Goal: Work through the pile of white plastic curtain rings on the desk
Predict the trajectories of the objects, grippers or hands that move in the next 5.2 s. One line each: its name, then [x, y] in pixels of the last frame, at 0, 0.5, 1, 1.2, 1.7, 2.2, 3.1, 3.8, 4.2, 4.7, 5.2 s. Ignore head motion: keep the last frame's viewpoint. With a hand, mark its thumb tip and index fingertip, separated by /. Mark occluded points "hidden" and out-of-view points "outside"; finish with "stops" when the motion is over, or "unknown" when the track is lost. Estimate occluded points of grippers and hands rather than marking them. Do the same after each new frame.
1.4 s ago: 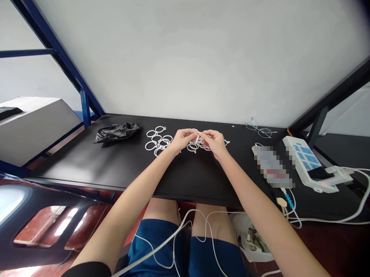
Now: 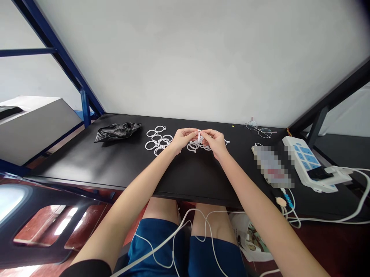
white plastic curtain ring: [199, 137] [199, 137] [199, 138] [199, 138] [197, 137] [196, 137] [195, 137] [185, 134] hidden hidden hidden
left hand: [200, 132]/[200, 131] [200, 132]/[199, 132] [200, 132]/[199, 132] [200, 132]/[199, 133] [199, 131]/[198, 132] [199, 131]/[196, 132] [196, 139]/[196, 139] [190, 139]/[194, 139] [188, 140]/[190, 140] [185, 139]/[187, 138] [190, 139]/[189, 141]

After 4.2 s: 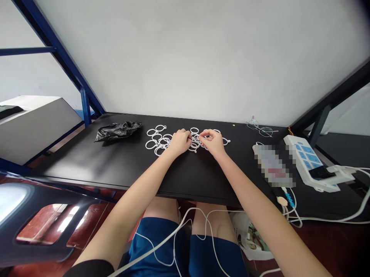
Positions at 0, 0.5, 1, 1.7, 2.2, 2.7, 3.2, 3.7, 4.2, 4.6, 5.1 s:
left hand: [189, 139]/[191, 140] [186, 138]/[188, 138] [191, 139]/[190, 140] [191, 138]/[189, 140] [193, 129]/[189, 139] [190, 124]/[188, 137] [183, 118]/[187, 134] [186, 118]/[188, 132] [183, 117]/[185, 130] [183, 120]/[185, 128] [190, 128]/[183, 128]

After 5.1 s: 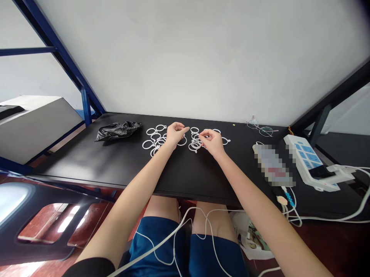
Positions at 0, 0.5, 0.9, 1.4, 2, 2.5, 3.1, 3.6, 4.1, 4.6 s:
white plastic curtain ring: [182, 140] [184, 139] [195, 136] [199, 133] [198, 133] stops
left hand: [190, 127]/[183, 127] [188, 122]/[183, 126] [184, 113]/[192, 124] [177, 113]/[191, 122] [174, 111]/[190, 121] [176, 111]/[190, 122] [178, 112]/[190, 122] [179, 113]/[191, 123] [181, 113]/[192, 124] [190, 120]/[193, 125]
right hand: [199, 136]/[201, 136] [199, 136]/[200, 136] [197, 132]/[200, 132] [195, 136]/[199, 130] stops

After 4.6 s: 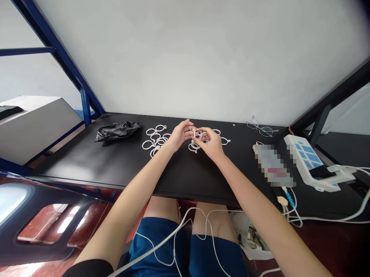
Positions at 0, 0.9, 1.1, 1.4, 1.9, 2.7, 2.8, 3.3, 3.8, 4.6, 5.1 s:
white plastic curtain ring: [160, 128] [160, 128] [160, 128] [160, 128] [160, 128] [160, 128] [160, 128] [160, 128] [160, 128] [162, 127] [173, 122]
left hand: [190, 120]/[193, 125] [196, 129]/[187, 129] [196, 129]/[187, 130] [195, 129]/[186, 130] [195, 130]/[185, 131] [196, 129]/[187, 130] [196, 129]/[187, 130] [199, 138]/[192, 137] [196, 134]/[193, 133] [179, 134]/[172, 131] [183, 132]/[182, 127]
right hand: [194, 138]/[197, 130] [193, 138]/[196, 131] [193, 138]/[195, 132] [193, 139]/[196, 132] [193, 139]/[195, 133] [193, 139]/[196, 132] [194, 138]/[197, 132] [198, 139]/[199, 132] [201, 135]/[201, 132] [204, 133]/[202, 132] [204, 132]/[202, 131]

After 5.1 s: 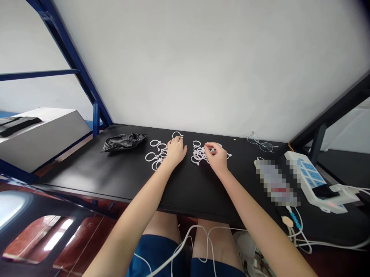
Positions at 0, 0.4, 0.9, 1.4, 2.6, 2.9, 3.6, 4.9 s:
white plastic curtain ring: [177, 136] [198, 151] [198, 151] [197, 150] hidden hidden hidden [195, 150]
left hand: [185, 145]/[184, 140] [200, 152]/[203, 152] [199, 152]/[201, 153] [200, 151]/[199, 146] [194, 153]/[192, 155] [193, 153]/[191, 156] [194, 154]/[191, 156] [196, 150]/[196, 149]
right hand: [206, 147]/[204, 146] [205, 149]/[203, 144] [203, 148]/[200, 148] [202, 148]/[199, 148] [195, 152]/[194, 154] [195, 153]/[194, 155] [195, 153]/[194, 157] [197, 151]/[196, 152]

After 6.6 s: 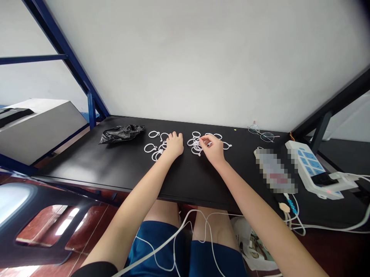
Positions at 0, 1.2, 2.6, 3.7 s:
white plastic curtain ring: hidden [183, 137] [199, 138] [210, 144]
left hand: [178, 144]/[180, 137] [182, 138]/[182, 139] [205, 139]/[206, 141] [208, 149]/[204, 152]
right hand: [202, 140]/[200, 142] [202, 140]/[200, 142] [202, 137]/[206, 128] [216, 128]/[208, 141]

